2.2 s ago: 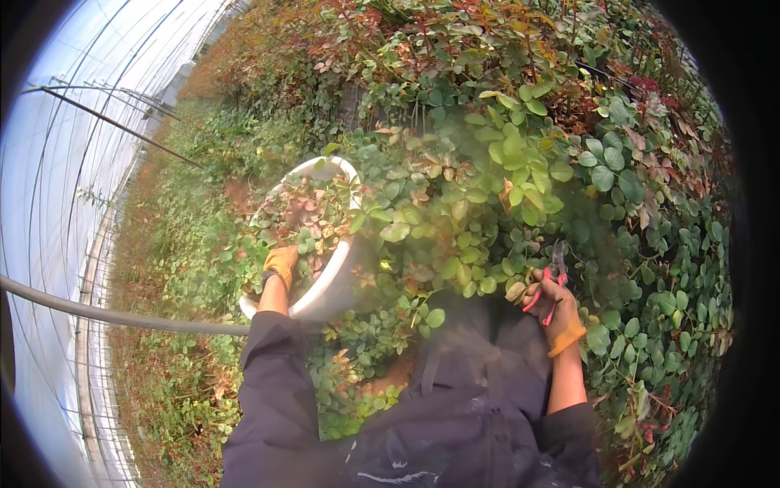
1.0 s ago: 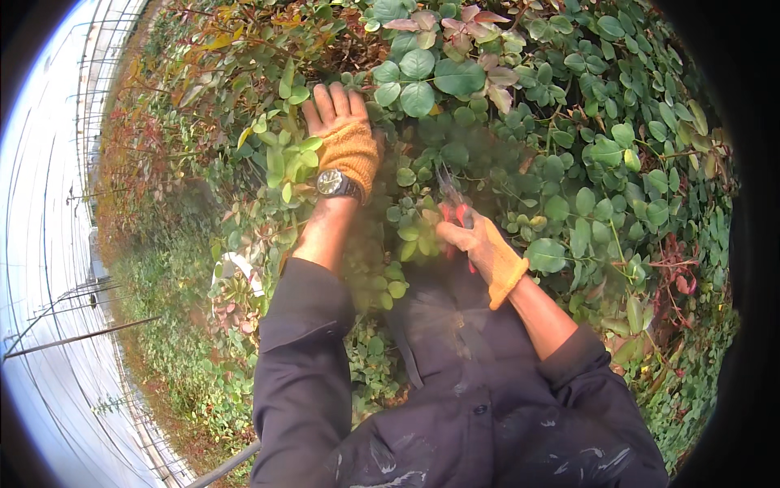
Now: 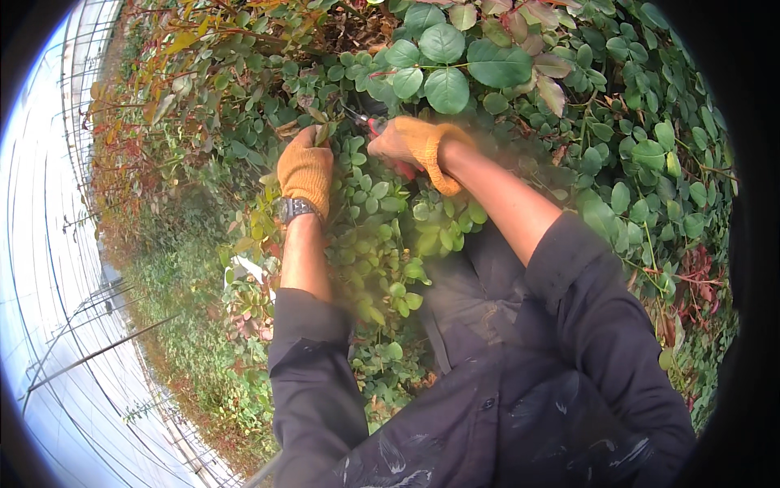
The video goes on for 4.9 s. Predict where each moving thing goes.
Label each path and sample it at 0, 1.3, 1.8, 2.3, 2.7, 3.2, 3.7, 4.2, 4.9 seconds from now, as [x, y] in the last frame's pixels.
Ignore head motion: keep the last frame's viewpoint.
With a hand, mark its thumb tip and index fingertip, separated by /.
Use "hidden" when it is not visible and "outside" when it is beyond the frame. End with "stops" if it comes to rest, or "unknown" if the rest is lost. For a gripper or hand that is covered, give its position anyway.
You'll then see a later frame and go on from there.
red-handled pruning shears: [375, 127] [363, 109] [375, 124] [378, 125] [411, 174] [394, 169] [386, 185] [382, 203] [410, 213]
green rose stem with pale leaves: [316, 132] [301, 134] [303, 139] [313, 143] [329, 178] [333, 190] [303, 205] [304, 208] [228, 303]
left hand: [322, 138]/[320, 131] [318, 137]/[311, 146] [320, 143]/[312, 156] [326, 146]/[318, 149] [335, 183]/[326, 173] [346, 207]/[335, 192] [326, 210]/[319, 213] [342, 216]/[321, 213] [257, 319]/[247, 308]
right hand: [371, 146]/[387, 165] [362, 122]/[371, 129] [371, 135]/[383, 147] [369, 142]/[380, 150] [412, 195]/[425, 204] [390, 187]/[396, 197] [389, 207]/[404, 213] [386, 218]/[396, 222] [406, 232]/[414, 232]

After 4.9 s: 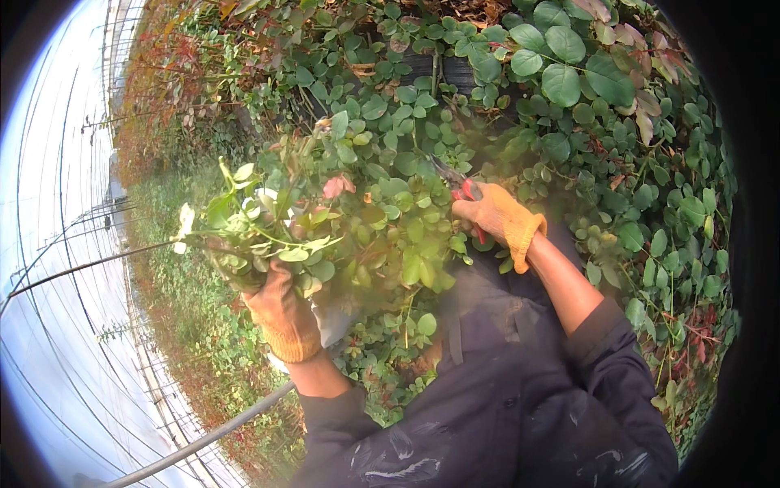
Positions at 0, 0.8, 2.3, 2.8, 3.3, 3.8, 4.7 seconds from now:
red-handled pruning shears: [463, 190] [432, 164] [359, 100] [379, 104] [359, 111] [356, 115] [347, 119]
rose stem with green and pink leaves: hidden hidden [338, 159] [334, 157] [300, 168] [287, 179] [285, 178]
left hand: [279, 256]/[268, 242] [335, 204]/[276, 156] [319, 134]/[328, 125] [305, 132]/[331, 119] [296, 133]/[317, 126] [295, 140]/[314, 135] [292, 141]/[307, 143]
right hand: [455, 207]/[461, 210] [438, 190]/[440, 185] [370, 123]/[371, 131] [372, 116]/[378, 123] [350, 118]/[358, 126] [343, 115]/[347, 124] [335, 114]/[343, 120]

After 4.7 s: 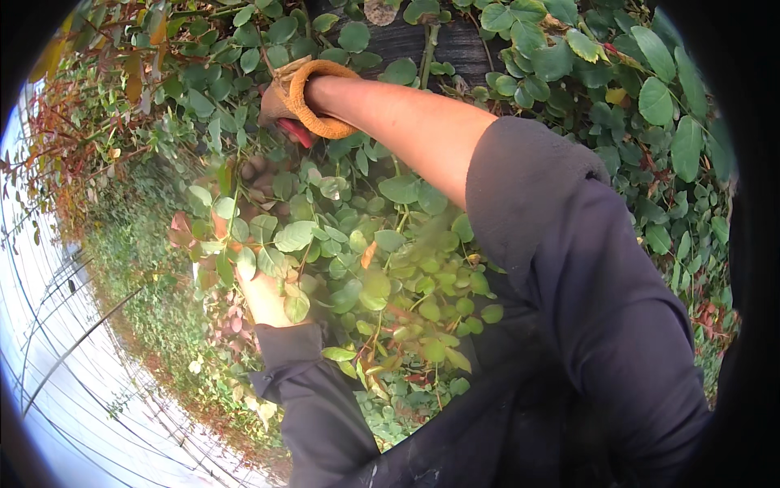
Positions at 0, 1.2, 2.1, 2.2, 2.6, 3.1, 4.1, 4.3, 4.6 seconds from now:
red-handled pruning shears: [289, 124] [435, 168] [528, 209] [536, 209] [534, 212] [540, 216] [527, 217] [535, 219] [523, 224]
rose stem with green and pink leaves: [232, 226] [216, 476] [231, 288] [248, 311] [245, 309] [238, 342] hidden hidden hidden
left hand: [226, 181]/[245, 177] [194, 479]/[185, 463] [261, 318]/[250, 317] [273, 312]/[263, 313] [237, 332]/[240, 329] [139, 339]/[118, 325] [301, 131]/[295, 82] [299, 119]/[298, 75] [304, 125]/[301, 124]
right hand: [271, 124]/[283, 127] [425, 209]/[418, 191] [520, 239]/[504, 207] [526, 241]/[510, 208] [527, 238]/[512, 211] [533, 245]/[516, 212] [522, 243]/[505, 225] [529, 245]/[513, 230] [519, 247]/[506, 229]

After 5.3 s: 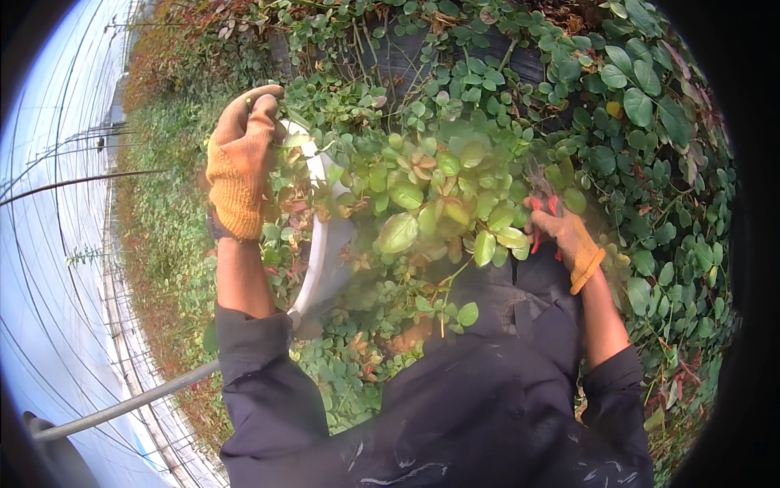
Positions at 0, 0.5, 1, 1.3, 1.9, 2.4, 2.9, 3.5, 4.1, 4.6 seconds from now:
red-handled pruning shears: [545, 206] [549, 201] [548, 200] [552, 198] [554, 198] [555, 197] [557, 195] [554, 196] [551, 198] [556, 212]
left hand: [269, 109]/[276, 99] [283, 238]/[277, 220] [299, 226]/[288, 208] [202, 253]/[207, 235] [357, 299]/[352, 283] [383, 278]/[387, 266] [305, 311]/[313, 298] [292, 242]/[289, 215] [270, 276]/[268, 260] [164, 274]/[146, 264]
right hand: [537, 214]/[529, 203] [540, 209]/[533, 199] [539, 208]/[532, 196] [545, 207]/[535, 195] [546, 209]/[535, 197] [546, 205]/[537, 195] [547, 203]/[538, 193] [544, 207]/[536, 196] [542, 209]/[532, 196] [549, 222]/[536, 207]

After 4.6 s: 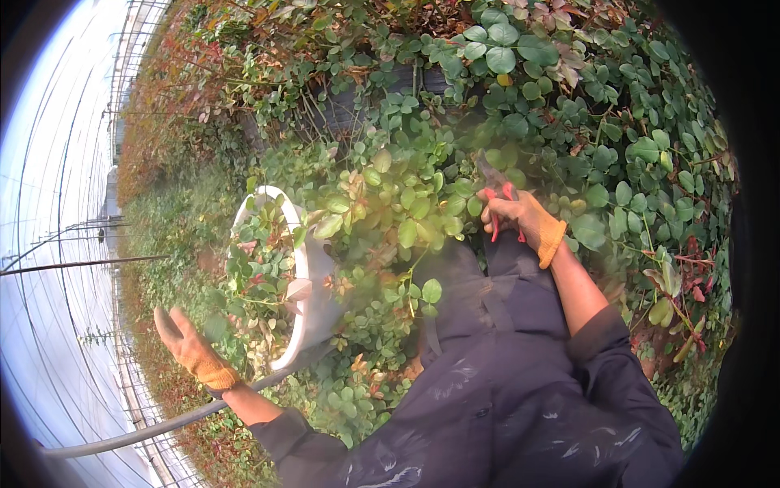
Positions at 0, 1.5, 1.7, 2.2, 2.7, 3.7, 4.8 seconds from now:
red-handled pruning shears: [498, 192] [568, 149] [579, 161] [551, 118] [548, 120] [541, 125] hidden
left hand: [173, 311]/[157, 307] [535, 99]/[498, 71] [571, 66]/[541, 45] [525, 66]/[519, 66] [546, 64]/[534, 61] [483, 57]/[478, 48] [512, 85]/[502, 63]
right hand: [493, 201]/[483, 196] [555, 155]/[544, 141] [565, 161]/[556, 150] [546, 107]/[534, 114] [542, 100]/[541, 110] [529, 126]/[524, 123] [512, 104]/[494, 104]

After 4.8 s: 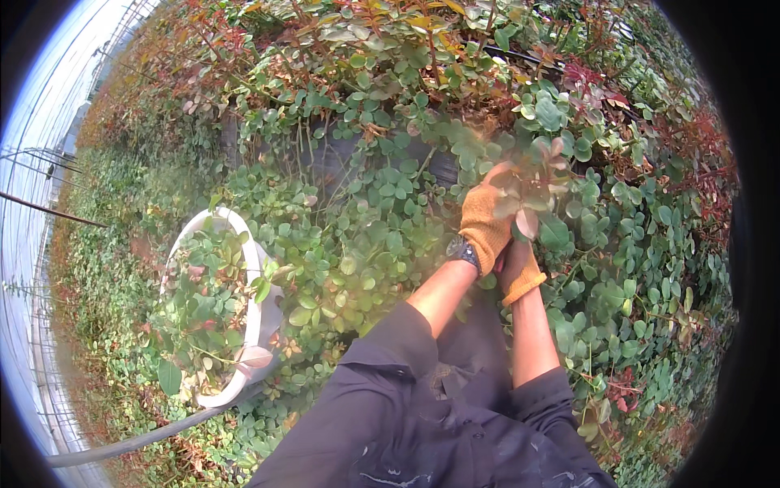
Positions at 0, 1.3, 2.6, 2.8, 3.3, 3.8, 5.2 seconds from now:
red-handled pruning shears: hidden [519, 274] [487, 248] [520, 246] [502, 268] [492, 252] hidden
rose shoot with reddish leaves: hidden [451, 120] [452, 137] [461, 145] [419, 236] [391, 256] [508, 234]
left hand: [518, 201]/[517, 177] [502, 161]/[500, 153] [511, 169]/[492, 150] [516, 179]/[498, 163] [461, 247]/[455, 233] [440, 267]/[435, 247] [499, 247]/[500, 219]
right hand: [509, 218]/[492, 211] [508, 277]/[501, 264] [482, 251]/[472, 252] [515, 247]/[505, 235] [502, 275]/[481, 262] [491, 257]/[476, 240] [496, 253]/[492, 230]

